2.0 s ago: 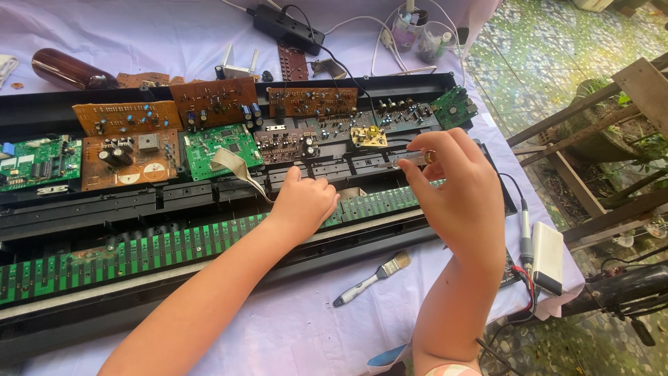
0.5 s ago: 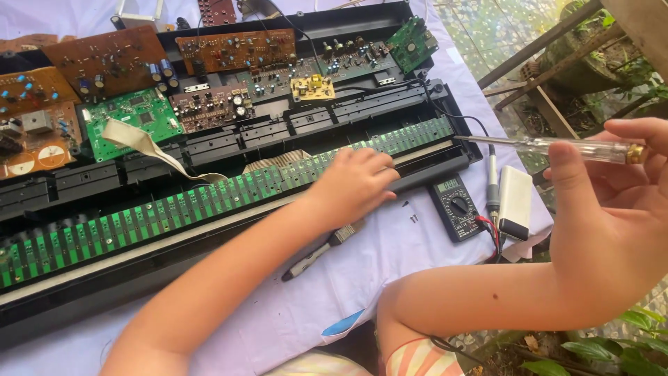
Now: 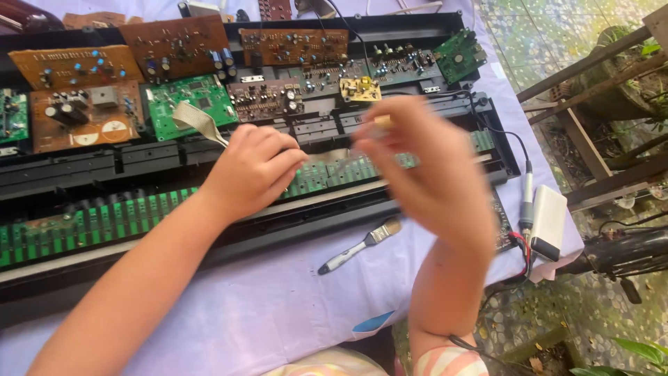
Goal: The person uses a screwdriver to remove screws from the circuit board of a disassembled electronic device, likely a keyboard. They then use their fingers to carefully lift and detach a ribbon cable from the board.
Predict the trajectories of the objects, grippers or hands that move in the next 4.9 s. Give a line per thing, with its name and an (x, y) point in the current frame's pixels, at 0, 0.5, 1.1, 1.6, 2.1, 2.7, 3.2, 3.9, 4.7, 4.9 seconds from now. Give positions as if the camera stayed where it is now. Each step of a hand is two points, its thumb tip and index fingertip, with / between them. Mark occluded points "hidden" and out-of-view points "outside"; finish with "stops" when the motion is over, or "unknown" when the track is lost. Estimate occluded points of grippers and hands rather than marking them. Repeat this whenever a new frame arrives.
clear-handled screwdriver with brass cap: (363, 141) (310, 162) (353, 160) (346, 156) (312, 180) (301, 169) (278, 158) (261, 178) (282, 173) (287, 173)
left hand: (300, 160)/(303, 156) (283, 154)/(283, 153) (279, 151)/(274, 153) (255, 159)/(256, 159) (245, 181)/(247, 190) (250, 180)/(250, 188) (253, 179)/(248, 187) (252, 181)/(250, 187) (275, 195)/(283, 184) (285, 192)/(293, 189)
right hand: (366, 144)/(371, 127) (310, 162)/(315, 143) (344, 165)/(354, 158) (334, 152)/(335, 153) (314, 176)/(306, 179) (293, 166)/(304, 125) (283, 154)/(269, 161) (285, 146)/(267, 166) (282, 139)/(274, 172) (294, 142)/(276, 167)

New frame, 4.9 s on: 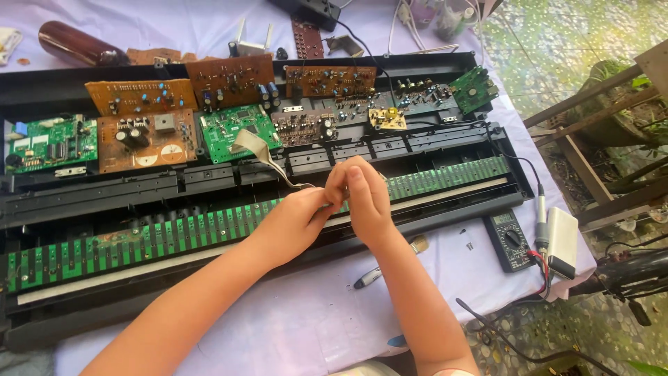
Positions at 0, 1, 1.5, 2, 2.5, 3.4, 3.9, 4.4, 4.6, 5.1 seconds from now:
left hand: (332, 210)/(338, 208) (327, 204)/(335, 208) (330, 207)/(329, 213) (330, 203)/(334, 206) (333, 204)/(330, 210) (332, 202)/(322, 207) (330, 206)/(331, 209) (330, 201)/(323, 209) (330, 202)/(324, 209) (331, 204)/(335, 203)
right hand: (355, 167)/(335, 188) (342, 165)/(331, 185) (341, 161)/(317, 192) (344, 157)/(322, 175) (336, 165)/(328, 194) (320, 159)/(320, 186) (317, 172)/(324, 200) (319, 160)/(316, 184) (332, 161)/(321, 181) (318, 159)/(335, 194)

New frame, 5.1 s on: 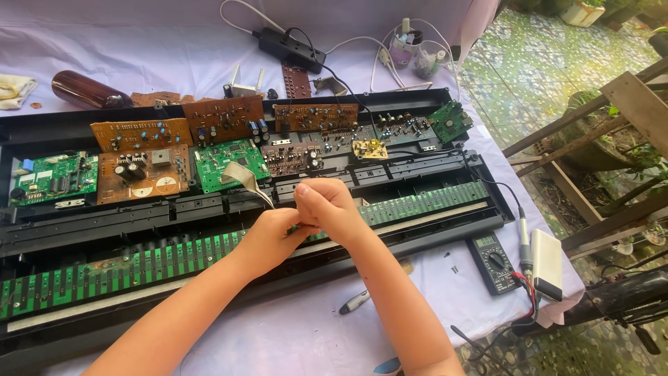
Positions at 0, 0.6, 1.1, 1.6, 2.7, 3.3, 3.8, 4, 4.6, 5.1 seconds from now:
left hand: (313, 228)/(317, 227) (317, 226)/(306, 235) (312, 228)/(313, 233) (314, 229)/(308, 231) (312, 228)/(311, 231) (312, 226)/(315, 230) (320, 233)/(316, 233) (317, 235)/(316, 236) (313, 229)/(311, 233) (312, 226)/(313, 229)
right hand: (296, 185)/(313, 217) (305, 180)/(304, 215) (296, 185)/(302, 211) (304, 186)/(303, 216) (299, 212)/(316, 218) (305, 221)/(311, 218) (306, 214)/(312, 215) stops

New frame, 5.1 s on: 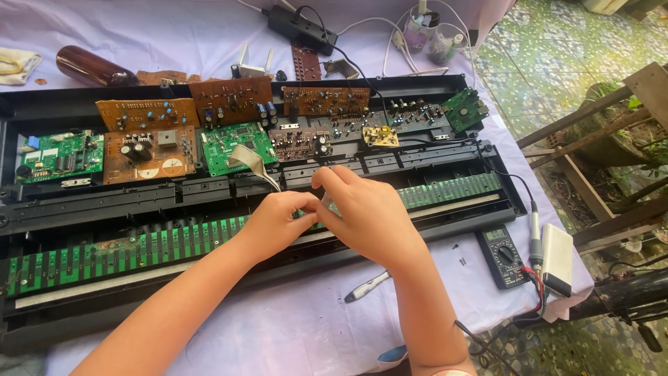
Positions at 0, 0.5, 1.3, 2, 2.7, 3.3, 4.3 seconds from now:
right hand: (317, 203)/(321, 192) (322, 202)/(324, 196) (325, 212)/(326, 206) (328, 216)/(331, 209) (321, 214)/(327, 212) (324, 210)/(331, 200) (323, 202)/(319, 189)

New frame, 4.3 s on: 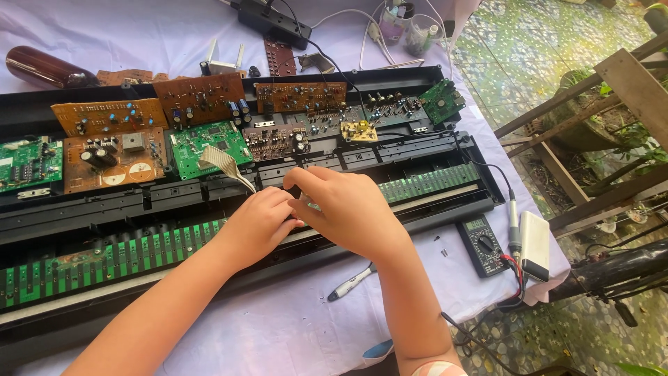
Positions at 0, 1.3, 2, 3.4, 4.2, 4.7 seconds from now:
clear-handled screwdriver with brass cap: (305, 197) (304, 196) (387, 165) (590, 181) (595, 195) (373, 185)
left hand: (296, 221)/(291, 219) (297, 221)/(292, 219) (295, 215)/(293, 216) (375, 266)/(392, 263) (430, 237)/(441, 236) (220, 205)/(231, 198)
right hand: (297, 202)/(292, 188) (299, 197)/(296, 185) (391, 164)/(392, 146) (639, 187)/(644, 189) (655, 219)/(653, 218) (372, 165)/(358, 176)

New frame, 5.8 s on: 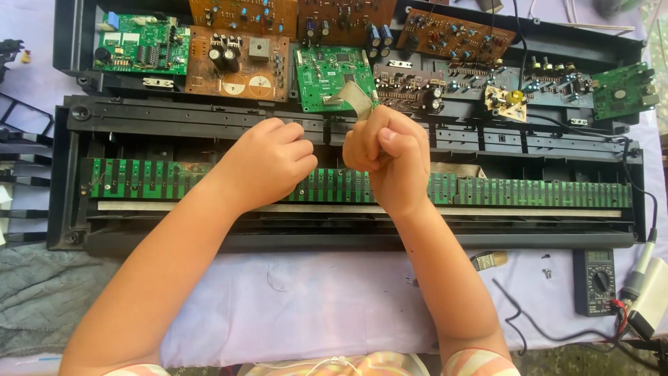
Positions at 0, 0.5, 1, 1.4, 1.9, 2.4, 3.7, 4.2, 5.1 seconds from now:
left hand: (292, 152)/(294, 165) (293, 152)/(296, 164) (292, 153)/(302, 166) (320, 171)/(352, 158) (343, 166)/(349, 178) (339, 168)/(335, 187) (341, 169)/(334, 186) (341, 165)/(333, 183) (343, 163)/(328, 181)
right hand: (379, 136)/(374, 158) (358, 153)/(351, 161) (350, 149)/(345, 140) (360, 151)/(352, 145) (356, 129)/(353, 126) (345, 113)/(335, 173) (324, 143)/(352, 189) (358, 120)/(341, 166) (347, 132)/(356, 185)

